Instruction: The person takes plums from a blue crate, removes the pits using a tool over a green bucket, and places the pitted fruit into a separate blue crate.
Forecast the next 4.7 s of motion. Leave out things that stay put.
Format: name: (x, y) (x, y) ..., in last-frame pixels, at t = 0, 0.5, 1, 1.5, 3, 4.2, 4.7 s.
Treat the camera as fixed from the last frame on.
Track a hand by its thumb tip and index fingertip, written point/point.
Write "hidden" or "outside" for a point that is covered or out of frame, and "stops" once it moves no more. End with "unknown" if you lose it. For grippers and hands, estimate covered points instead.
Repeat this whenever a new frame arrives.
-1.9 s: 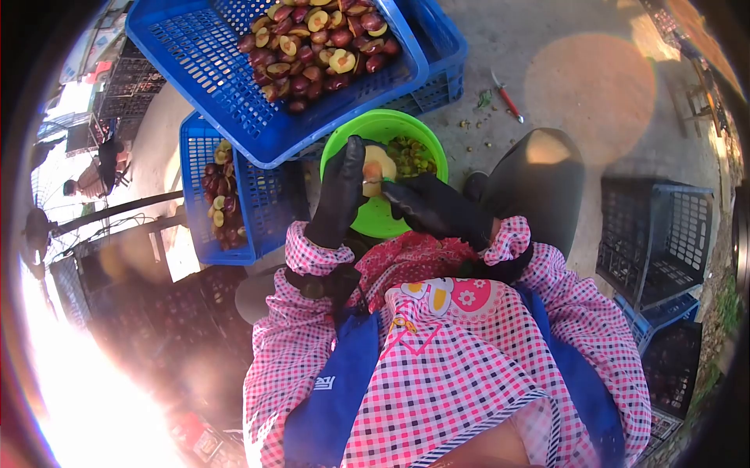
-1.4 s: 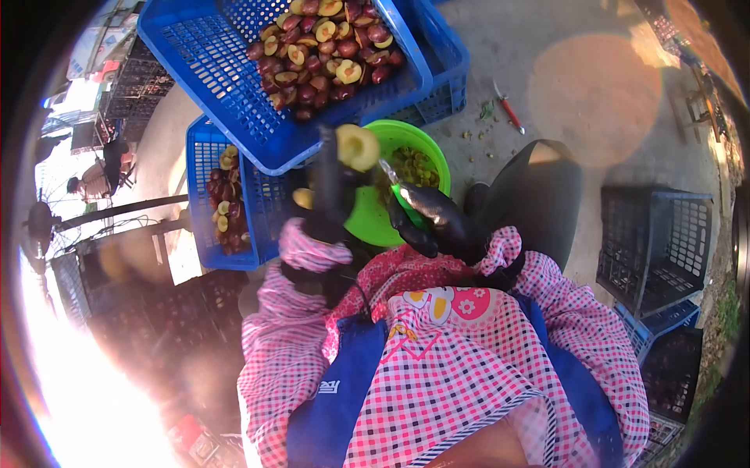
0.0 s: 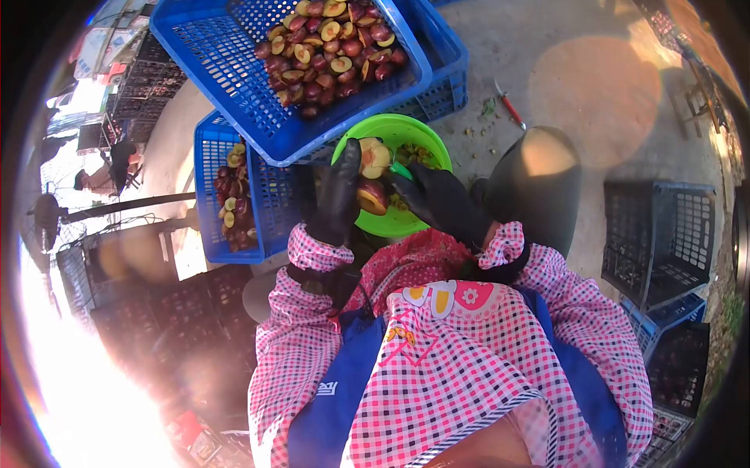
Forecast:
green-handled pitting tool: (397, 168) (393, 171) (385, 194) (389, 167) (397, 166) (395, 161) (417, 129)
left hand: (344, 145)/(377, 146) (354, 144)/(377, 141) (339, 139)/(381, 148) (236, 90)/(215, 85) (356, 131)/(385, 134) (344, 38)/(330, 33) (381, 143)/(387, 142)
right hand: (395, 185)/(408, 180) (391, 181)/(395, 187) (397, 183)/(400, 223) (396, 178)/(393, 205) (393, 179)/(405, 179) (391, 166)/(394, 186) (407, 147)/(417, 137)

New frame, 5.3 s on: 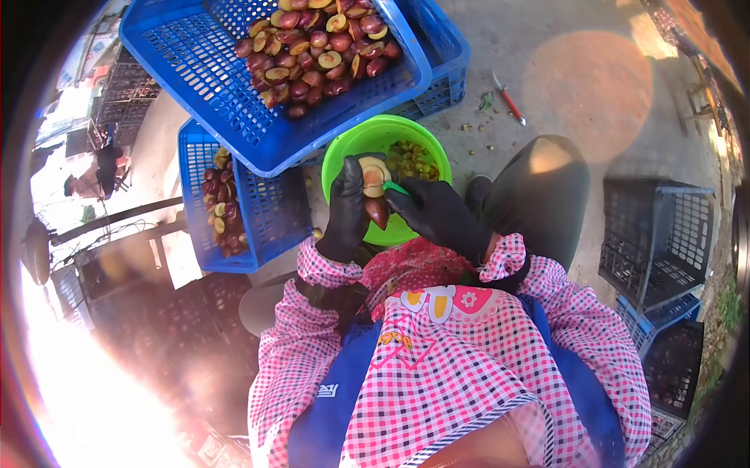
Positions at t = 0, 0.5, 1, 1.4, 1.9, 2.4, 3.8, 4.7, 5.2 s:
green-handled pitting tool: (390, 186) (396, 190) (392, 188) (438, 139) (465, 129) (395, 183) (385, 194) stops
halved plum pieces: (374, 186) (380, 175) (257, 184) hidden hidden hidden hidden hidden hidden
halved plum pieces: hidden hidden hidden hidden hidden hidden (288, 120) (371, 186) (376, 181)
left hand: (344, 160)/(379, 162) (349, 148)/(391, 151) (248, 157)/(261, 165) (319, 58)/(311, 44) (328, 72)/(321, 59) (349, 149)/(379, 154) (308, 101)/(300, 84) (340, 154)/(379, 160) (342, 153)/(381, 153)
right hand: (390, 199)/(397, 190) (405, 183)/(398, 219) (396, 197)/(395, 223) (429, 153)/(413, 170) (464, 138)/(442, 146) (390, 203)/(404, 194) (383, 202)/(390, 220) (394, 214)/(387, 199) (397, 195)/(398, 225)

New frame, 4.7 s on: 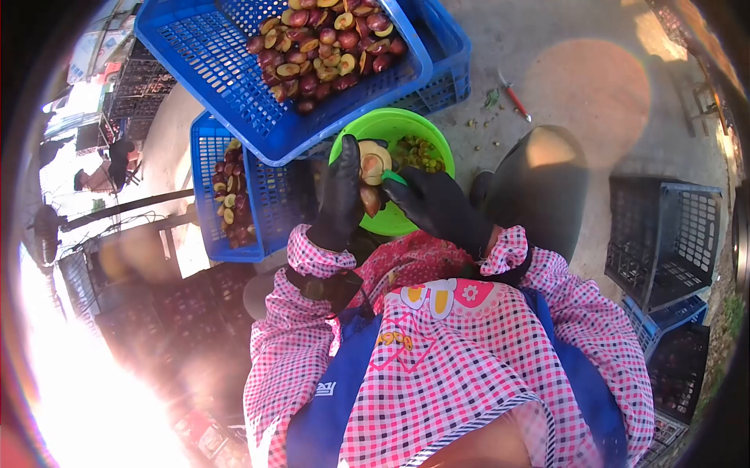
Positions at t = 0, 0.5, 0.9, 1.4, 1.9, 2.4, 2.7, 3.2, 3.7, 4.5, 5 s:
green-handled pitting tool: (389, 175) (388, 178) (388, 196) (384, 176) (397, 160) (403, 161) (392, 171) (395, 178) (386, 167) (395, 171) (391, 176)
halved plum pieces: hidden hidden hidden hidden hidden (311, 97) (311, 97) (311, 97) (310, 97) (372, 170) (377, 170)
left hand: (343, 140)/(381, 147) (344, 138)/(382, 140) (364, 140)/(374, 141) (256, 83)/(238, 74) (301, 75)/(296, 56) (342, 126)/(381, 128) (343, 134)/(382, 141) (351, 126)/(394, 131) (314, 89)/(308, 78) (353, 143)/(382, 152) (355, 143)/(383, 150)
right hand: (394, 198)/(387, 184) (396, 178)/(397, 208) (397, 187)/(399, 228) (385, 182)/(388, 205) (391, 169)/(392, 182) (399, 180)/(409, 173) (389, 190)/(399, 185) (400, 173)/(401, 215) (392, 173)/(389, 204) (395, 195)/(397, 182) (393, 202)/(387, 188)

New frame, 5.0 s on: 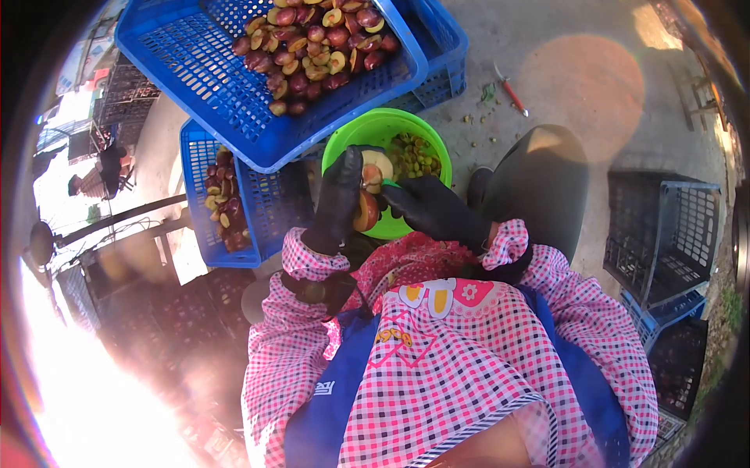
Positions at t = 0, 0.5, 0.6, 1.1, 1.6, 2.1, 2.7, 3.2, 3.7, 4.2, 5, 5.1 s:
green-handled pitting tool: (387, 184) (394, 198) (394, 198) (387, 192) (397, 166) (408, 154) (394, 166) (383, 176) (376, 191) (405, 150) (386, 177) (386, 177)
halved plum pieces: (371, 181) (378, 180) (378, 183) (352, 187) hidden hidden hidden hidden hidden hidden hidden hidden
plum half: hidden hidden hidden hidden hidden (322, 65) (368, 151) (376, 156) hidden hidden hidden hidden
halved plum pieces: hidden hidden hidden hidden hidden hidden hidden hidden (320, 86) (335, 72) (369, 176) (371, 173)
left hand: (347, 151)/(377, 156) (363, 168)/(376, 146) (356, 154)/(375, 148) (333, 155)/(342, 153) (294, 74)/(283, 70) (328, 65)/(324, 60) (339, 125)/(366, 122) (342, 125)/(382, 133) (331, 64)/(331, 71) (332, 62)/(346, 62) (338, 142)/(376, 152) (341, 137)/(378, 149)
right hand: (390, 211)/(383, 196) (405, 185)/(409, 225) (402, 185)/(406, 225) (393, 198)/(397, 226) (398, 176)/(397, 199) (401, 165)/(401, 174) (389, 185)/(391, 167) (386, 183)/(388, 201) (382, 195)/(388, 220) (393, 169)/(396, 175) (387, 203)/(381, 190) (387, 194)/(387, 199)

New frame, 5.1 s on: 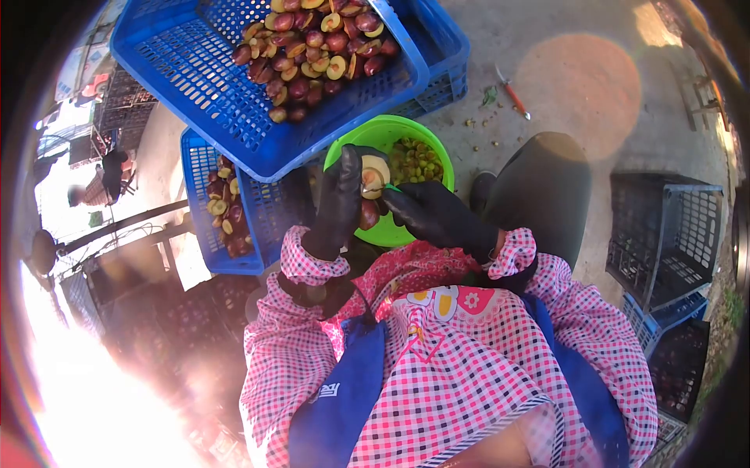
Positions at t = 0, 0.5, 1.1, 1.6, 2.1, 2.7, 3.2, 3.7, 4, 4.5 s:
green-handled pitting tool: (388, 188) (394, 209) (384, 185) (396, 177) (399, 171) (386, 187) (388, 193) (386, 201) (391, 193) (414, 164)
left hand: (342, 150)/(379, 161) (345, 160)/(382, 155) (290, 86)/(276, 82) (303, 74)/(312, 70) (351, 154)/(370, 147) (337, 142)/(375, 154) (334, 136)/(390, 152) (334, 52)/(339, 60) (367, 64)/(362, 53) (331, 59)/(334, 62)
right hand: (389, 206)/(389, 211) (398, 205)/(403, 249) (389, 191)/(394, 224) (396, 187)/(395, 216) (394, 194)/(405, 186) (384, 207)/(394, 196) (397, 200)/(396, 229) (399, 210)/(396, 240) (398, 197)/(394, 227) (425, 180)/(408, 205)

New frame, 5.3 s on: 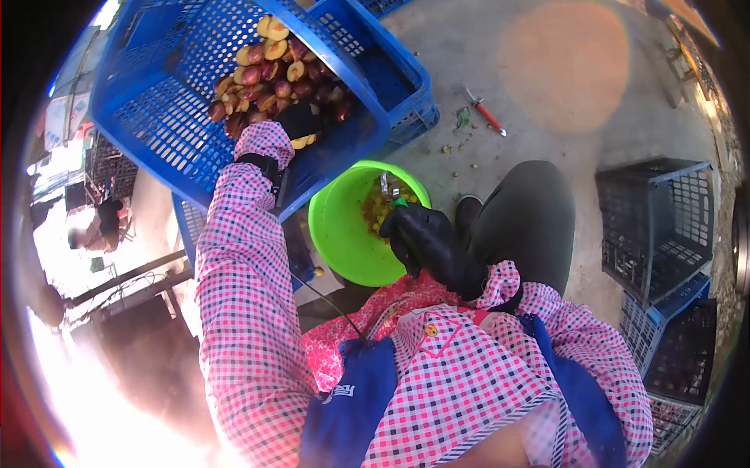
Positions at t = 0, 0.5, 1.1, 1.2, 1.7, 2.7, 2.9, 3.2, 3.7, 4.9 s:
green-handled pitting tool: (398, 201) (380, 221) (371, 245) (371, 244) (368, 258) (370, 246) (375, 235) (380, 227) (373, 235) (373, 265)
halved plum pieces: (304, 140) (353, 253) (350, 255) (351, 254) (359, 253) hidden hidden hidden hidden hidden
plum half: hidden (306, 118) (306, 118) (306, 118) (306, 118) (306, 118) (312, 112) (322, 113) (351, 225) (353, 207)
left hand: (314, 129)/(318, 127) (329, 234)/(361, 219) (322, 239)/(352, 225) (319, 236)/(352, 223) (331, 229)/(360, 218) (292, 128)/(282, 119) (317, 114)/(317, 107) (323, 110)/(322, 104) (333, 218)/(351, 201) (308, 186)/(351, 182)
right hand: (403, 213)/(387, 236) (382, 235)/(372, 239) (371, 266)/(381, 252) (372, 265)/(380, 252) (373, 271)/(385, 285) (368, 260)/(378, 254) (371, 248)/(379, 241) (375, 239)/(383, 232) (377, 257)/(382, 240) (382, 255)/(380, 292)

